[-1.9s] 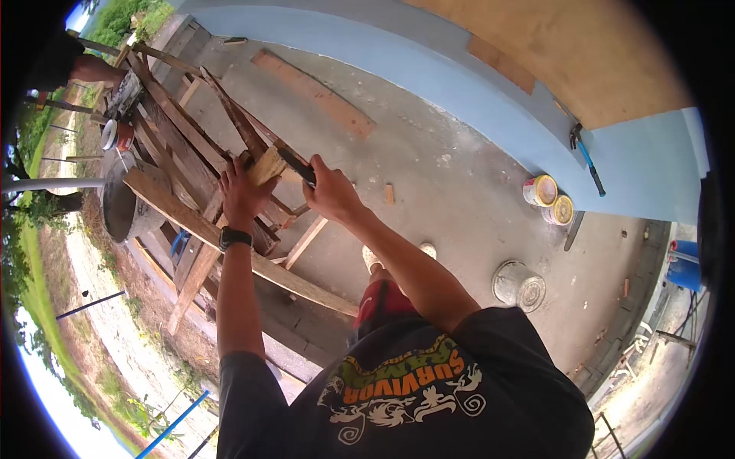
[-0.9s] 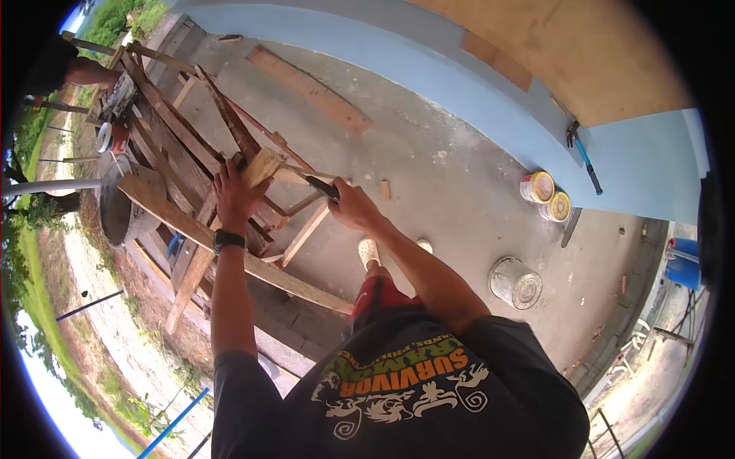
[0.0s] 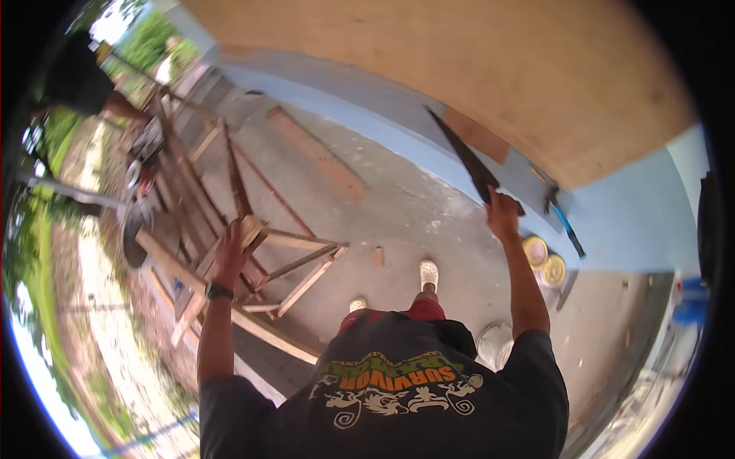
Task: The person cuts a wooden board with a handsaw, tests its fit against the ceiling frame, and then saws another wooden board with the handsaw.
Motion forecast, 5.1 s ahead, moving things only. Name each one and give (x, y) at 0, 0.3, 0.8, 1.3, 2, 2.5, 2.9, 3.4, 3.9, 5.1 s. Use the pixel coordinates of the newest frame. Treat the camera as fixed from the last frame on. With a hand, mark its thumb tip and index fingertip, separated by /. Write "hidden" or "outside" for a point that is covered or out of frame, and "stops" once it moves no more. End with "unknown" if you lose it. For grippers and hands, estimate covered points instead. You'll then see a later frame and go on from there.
handsaw with black handle: (473, 166) (479, 142) (490, 143) stops
short wooden board: (215, 275) (219, 270) (231, 273) (289, 233) (568, 217) (581, 259) (541, 293) (576, 349) (558, 365) (504, 328)
left hand: (249, 248)/(239, 222) (256, 238)/(250, 216) (276, 236)/(277, 220) (372, 191)/(374, 166) (588, 214)/(591, 197) (591, 267)/(599, 251) (577, 258)/(566, 261) (609, 324)/(592, 336) (594, 335)/(585, 344) (518, 312)/(514, 309)
right hand: (487, 204)/(492, 185) (503, 177)/(502, 159) (438, 173)/(441, 155) (395, 164)/(392, 167) (631, 233)/(611, 220) (618, 280)/(590, 291) (571, 285)/(548, 288) (580, 370)/(573, 364) (578, 388)/(564, 385) (509, 322)/(502, 317)

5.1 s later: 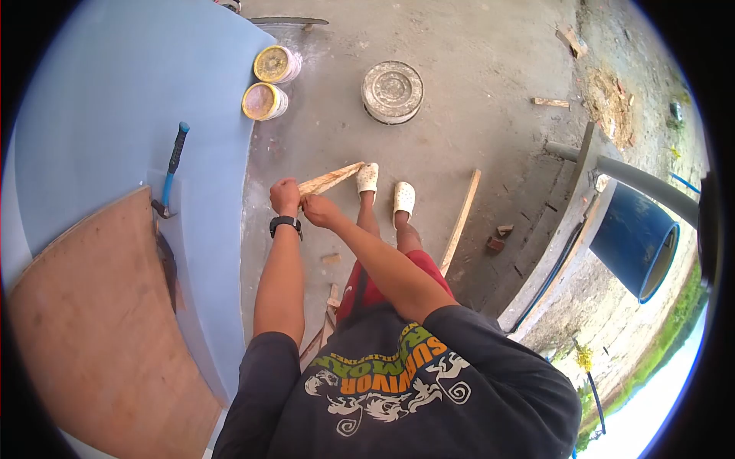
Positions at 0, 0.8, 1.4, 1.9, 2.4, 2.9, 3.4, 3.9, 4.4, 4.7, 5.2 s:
short wooden board: (322, 182) (307, 171) (302, 155) (313, 156) (303, 166) (293, 171) (308, 220) (290, 280) (288, 282) (303, 254) (311, 247)
thin wood splinter: hidden (282, 188) (363, 195) (473, 89) stops
small yellow pencil: hidden hidden hidden hidden hidden hidden (155, 229) (155, 229) (173, 241) (186, 249) (218, 267)
left hand: (290, 181)/(291, 181) (269, 157)/(274, 157) (255, 133)/(259, 135) (297, 130)/(298, 134) (287, 148)/(287, 153) (263, 162)/(266, 166) (316, 240)/(314, 231) (303, 279)/(299, 277) (291, 285)/(298, 276) (311, 263)/(316, 253) (316, 261)/(322, 248)
right hand: (301, 201)/(302, 207) (283, 185)/(287, 189) (363, 211)/(366, 213) (302, 165)/(309, 172) (274, 178)/(277, 188) (443, 201)/(444, 207) (310, 181)/(306, 176) (156, 230)/(152, 232) (157, 233)/(157, 232) (160, 223)/(159, 221) (225, 264)/(221, 272)

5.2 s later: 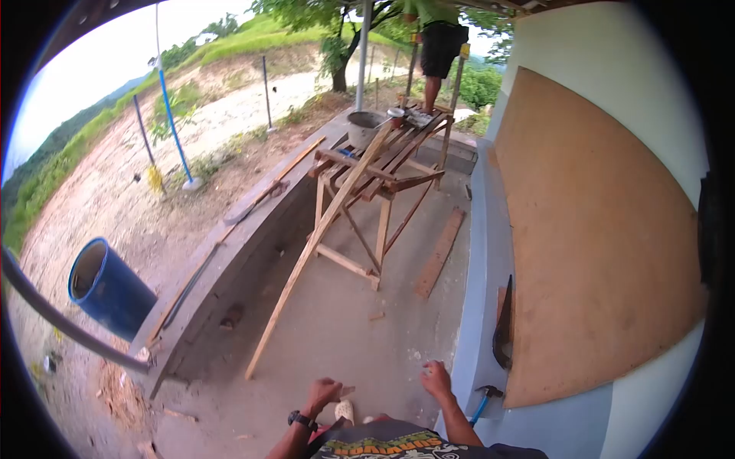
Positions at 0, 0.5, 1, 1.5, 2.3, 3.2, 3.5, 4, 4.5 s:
short wooden board: (342, 391) (335, 393) (299, 329) (93, 300) hidden hidden hidden hidden hidden
left hand: (339, 385)/(337, 388) (344, 405)/(334, 394) (265, 414)/(246, 404) (106, 396)/(93, 392) unknown
right hand: (419, 372)/(426, 364) (340, 394)/(338, 380) (285, 338)/(292, 326) (77, 254)/(92, 266) unknown

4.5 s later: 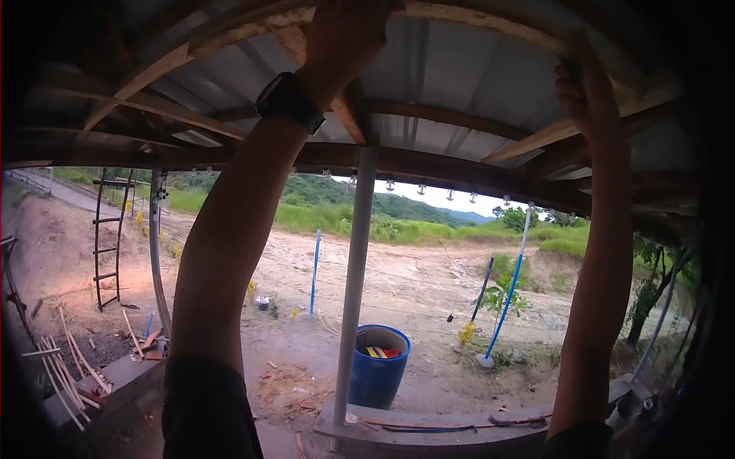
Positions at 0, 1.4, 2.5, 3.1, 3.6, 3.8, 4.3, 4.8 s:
short wooden board: (413, 9) (461, 12) (493, 26) (501, 34) (501, 36) (503, 35) (510, 39) (427, 22)
left hand: (398, 6)/outside (381, 9)/outside (408, 2)/outside (424, 7)/outside (427, 11)/outside (416, 10)/outside (414, 9)/outside (429, 20)/outside
right hand: (577, 38)/(568, 49) (557, 35)/(548, 53) (552, 52)/(534, 69) (562, 59)/(542, 66) (595, 84)/(588, 92) (596, 89)/(589, 97) (604, 94)/(584, 94) (530, 35)/(518, 39)

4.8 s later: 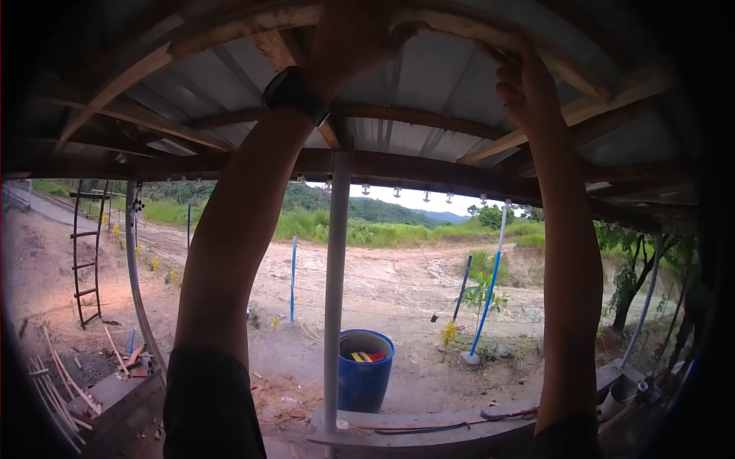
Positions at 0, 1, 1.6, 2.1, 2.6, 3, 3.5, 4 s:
short wooden board: (408, 18) (396, 22) (418, 31) (409, 28) (418, 27) (420, 33) (486, 41) (466, 29)
left hand: (410, 16)/outside (384, 24)/(415, 4) (392, 27)/(420, 6) (388, 25)/(414, 6) (399, 14)/outside (395, 21)/(414, 3) (389, 19)/outside (377, 13)/outside
right hand: (514, 32)/(501, 36) (509, 43)/(503, 37) (510, 57)/(501, 58) (507, 65)/(501, 66) (519, 72)/(509, 69) (523, 64)/(515, 64) (556, 64)/(539, 69) (557, 58)/(539, 57)

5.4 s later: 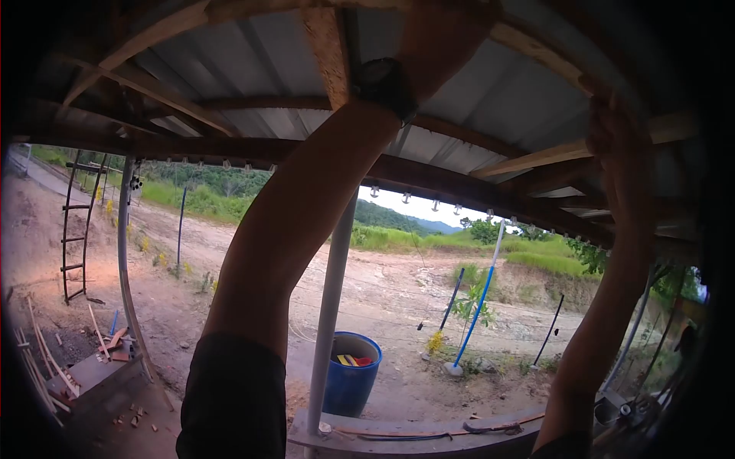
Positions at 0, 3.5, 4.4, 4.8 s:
short wooden board: (494, 29) hidden outside outside

